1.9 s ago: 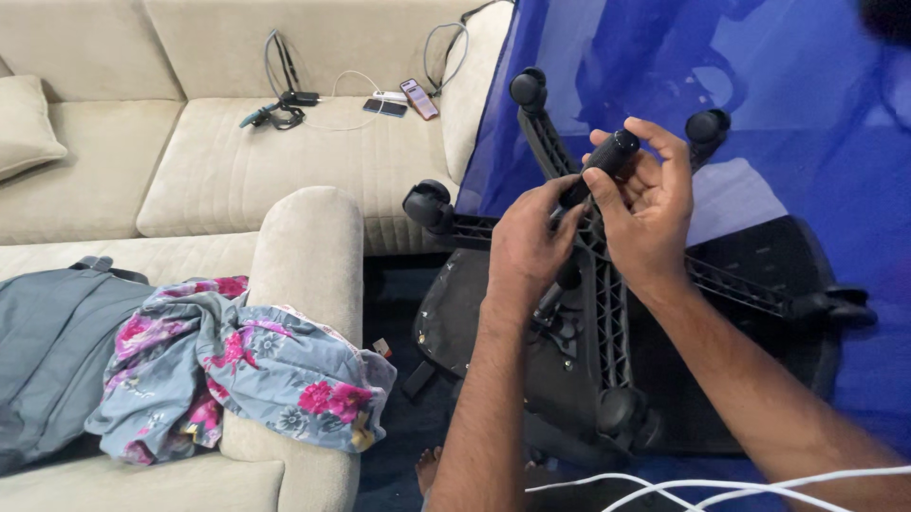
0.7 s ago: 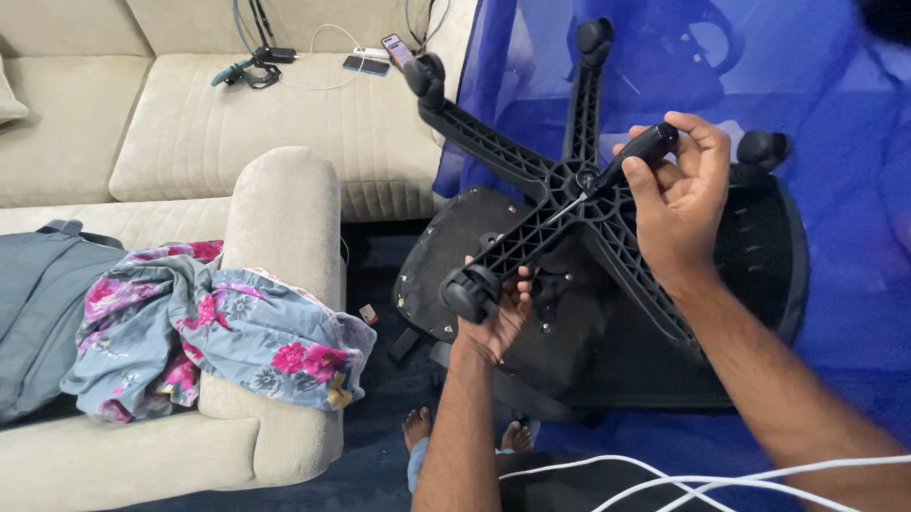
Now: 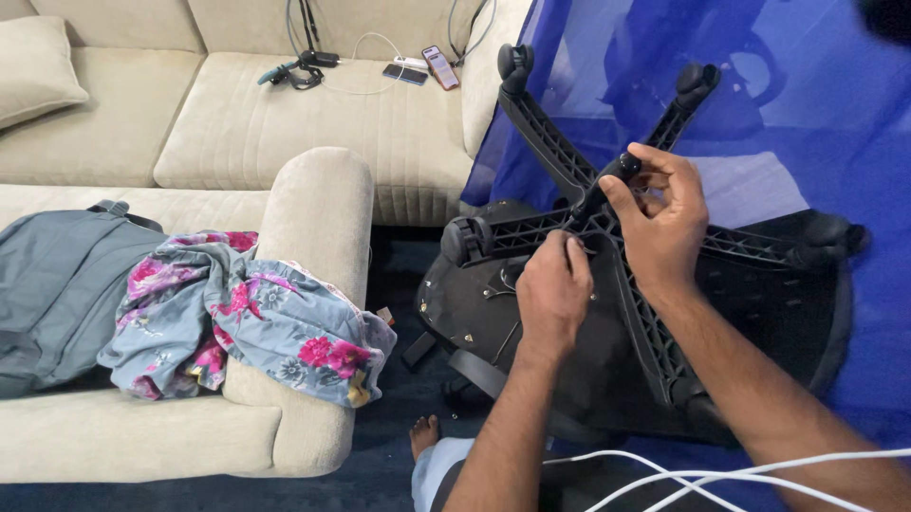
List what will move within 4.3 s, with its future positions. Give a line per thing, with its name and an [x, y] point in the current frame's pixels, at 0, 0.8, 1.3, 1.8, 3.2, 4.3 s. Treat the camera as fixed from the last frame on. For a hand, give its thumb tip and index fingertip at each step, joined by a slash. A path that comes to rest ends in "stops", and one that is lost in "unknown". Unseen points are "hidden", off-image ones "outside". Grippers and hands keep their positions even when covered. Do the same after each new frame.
black-handled screwdriver: [587, 208] [594, 194] [597, 181] [602, 168] [589, 182] [598, 183]
left hand: [573, 243]/[572, 244] [602, 203]/[587, 164] [603, 196]/[593, 146] [608, 184]/[599, 136] [603, 196]/[587, 155] [583, 214]/[585, 158]
right hand: [608, 183]/[632, 153] [609, 181]/[609, 152] [604, 171]/[609, 147] [611, 163]/[617, 134] [601, 175]/[606, 148] [605, 177]/[609, 145]

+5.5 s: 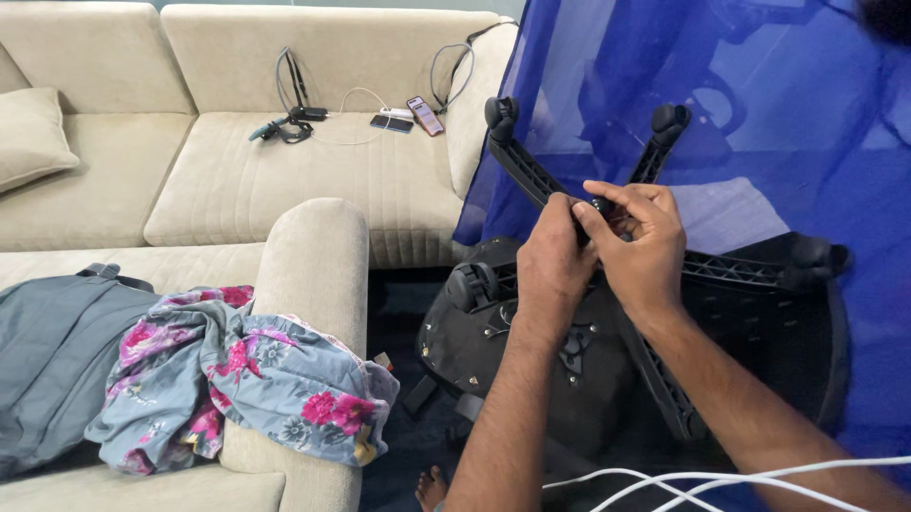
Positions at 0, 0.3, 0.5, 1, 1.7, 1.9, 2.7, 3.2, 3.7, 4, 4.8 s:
black-handled screwdriver: [585, 222] [596, 213] [592, 218] [585, 221] [587, 217] [589, 218] [592, 215] [623, 205] [651, 209] stops
black five-legged wheeled chair base: [604, 256] [604, 256] [604, 256] [604, 256] [604, 256] [604, 256] [604, 256] [604, 256] [610, 237] stops
left hand: [598, 227]/[577, 211] [607, 228]/[594, 191] [600, 237]/[580, 202] [603, 227]/[578, 201] [595, 235]/[586, 192] [596, 235]/[585, 199] [580, 232]/[575, 223] [587, 289]/[614, 313] [586, 310]/[646, 333] [588, 312]/[630, 332] [557, 316]/[576, 311]
right hand: [583, 210]/[592, 187] [609, 199]/[612, 172] [597, 204]/[606, 184] [590, 203]/[598, 185] [600, 205]/[606, 180] [598, 206]/[609, 184] [599, 200]/[608, 171] [656, 173]/[675, 147] [698, 182]/[722, 156] [698, 185]/[727, 161] [676, 203]/[707, 180]

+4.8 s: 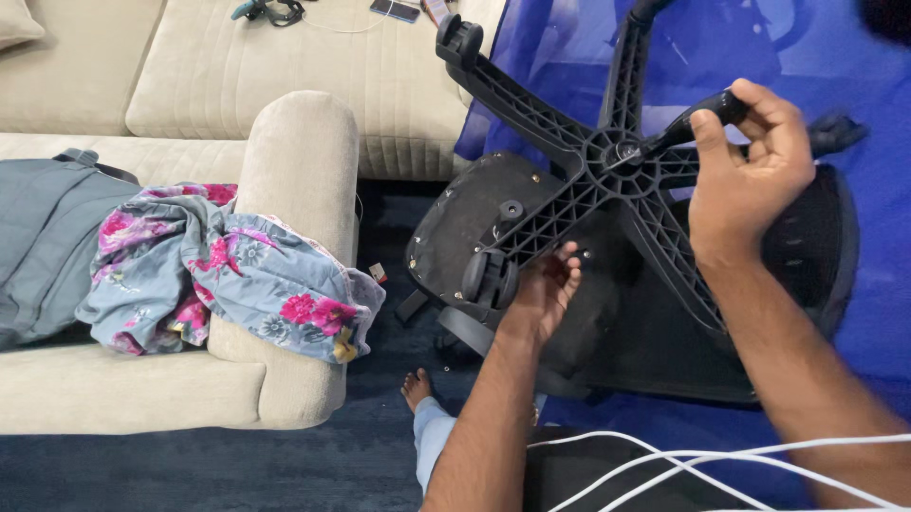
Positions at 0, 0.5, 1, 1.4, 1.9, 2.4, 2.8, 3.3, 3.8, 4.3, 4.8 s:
black-handled screwdriver: [669, 135] [644, 145] [649, 129] [638, 127] [636, 124] [642, 132] [637, 130] [630, 128] [637, 126] stops
left hand: [550, 249]/[570, 245] [630, 193]/[620, 160] [656, 140]/[650, 87] [657, 134]/[646, 93] [659, 128]/[651, 84] [653, 139]/[650, 97] [654, 130]/[654, 82] [644, 125]/[644, 79] [655, 131]/[647, 86] [649, 140]/[644, 79] [652, 135]/[641, 88]
right hand: [697, 121]/[738, 92] [672, 134]/[691, 103] [657, 125]/[673, 87] [650, 121]/[670, 87] [645, 112]/[665, 83] [642, 120]/[667, 105] [640, 130]/[658, 81] [631, 131]/[652, 79] [648, 121]/[664, 73] [645, 124]/[657, 83] [647, 114]/[666, 73]

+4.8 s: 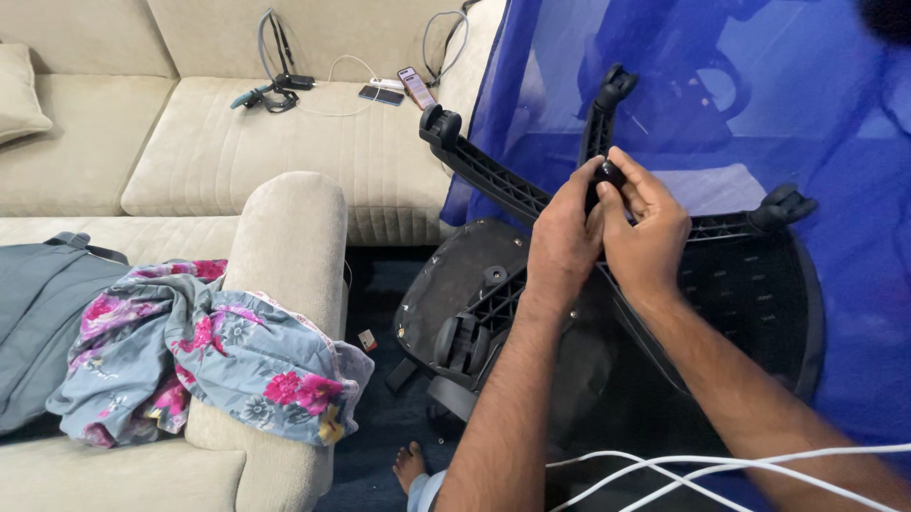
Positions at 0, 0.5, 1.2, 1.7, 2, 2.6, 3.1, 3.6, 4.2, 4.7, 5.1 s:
black-handled screwdriver: [595, 191] [592, 200] [600, 222] [593, 223] [593, 223] [599, 222] [596, 218] stops
left hand: [609, 200]/[594, 160] [596, 215]/[588, 186] [610, 235]/[594, 217] [610, 233]/[594, 217] [614, 231]/[597, 216] [614, 231]/[603, 214] [611, 229]/[595, 211] [615, 228]/[597, 210] [607, 225]/[594, 203] [614, 230]/[595, 208] [608, 233]/[598, 213]
right hand: [601, 183]/[613, 148] [602, 180]/[606, 140] [625, 229]/[602, 209] [605, 209]/[617, 206] [608, 216]/[607, 204] [611, 231]/[599, 210] [611, 227]/[599, 205] [620, 224]/[605, 206] [604, 225]/[606, 206] [603, 203]/[625, 224] [595, 219]/[604, 205]

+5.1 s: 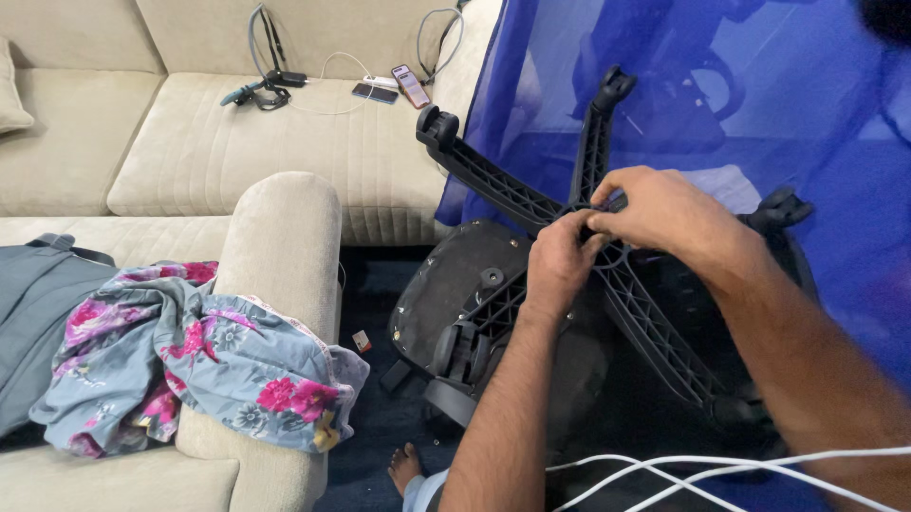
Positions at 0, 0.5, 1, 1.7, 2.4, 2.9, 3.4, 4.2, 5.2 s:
black-handled screwdriver: [592, 225] [594, 221] [595, 222] [721, 187] [689, 223] [664, 234] [666, 236] [668, 238] [658, 249]
black five-legged wheeled chair base: [589, 238] [589, 238] [589, 238] [587, 221] [585, 220] [585, 219] [585, 219] [585, 219] [590, 229]
left hand: [610, 236]/[601, 215] [609, 231]/[595, 212] [605, 236]/[587, 219] [546, 250]/[554, 212] [612, 243]/[622, 232] [672, 251]/[663, 226] [666, 251]/[662, 230] [670, 256]/[660, 233] [663, 269]/[647, 257]
right hand: [598, 222]/[607, 207] [612, 226]/[597, 201] [606, 229]/[594, 207] [744, 144]/[759, 160] [691, 202]/[707, 215] [683, 234]/[689, 222] [674, 234]/[672, 200] [674, 231]/[679, 234] [658, 237]/[667, 255]

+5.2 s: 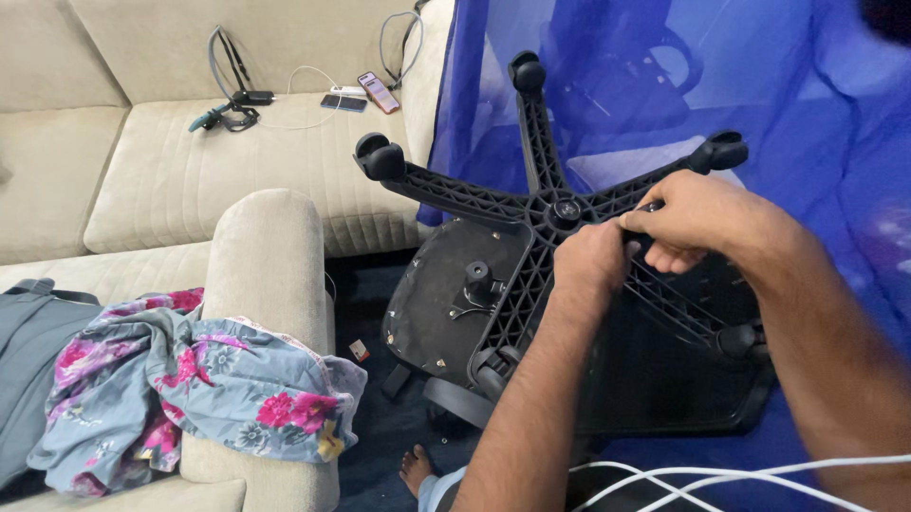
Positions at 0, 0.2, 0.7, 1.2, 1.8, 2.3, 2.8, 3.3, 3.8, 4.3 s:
black-handled screwdriver: [629, 229] [628, 241] [618, 236] [617, 238] [615, 232] [618, 229] [619, 228] [620, 221] [619, 227] [615, 207]
left hand: [636, 247]/[621, 238] [632, 255]/[616, 239] [624, 251]/[610, 236] [625, 252]/[616, 230] [622, 248]/[604, 227] [624, 245]/[611, 220] [630, 240]/[611, 223] [633, 236]/[618, 217] [633, 242]/[619, 222] [624, 227]/[609, 206]
right hand: [626, 218]/[637, 234] [630, 232]/[653, 262] [617, 226]/[636, 230] [619, 227]/[621, 224] [623, 218]/[637, 239] [619, 212]/[629, 219] [622, 212]/[631, 197] [631, 215]/[613, 187] [633, 233]/[617, 211] [623, 184]/[637, 157]

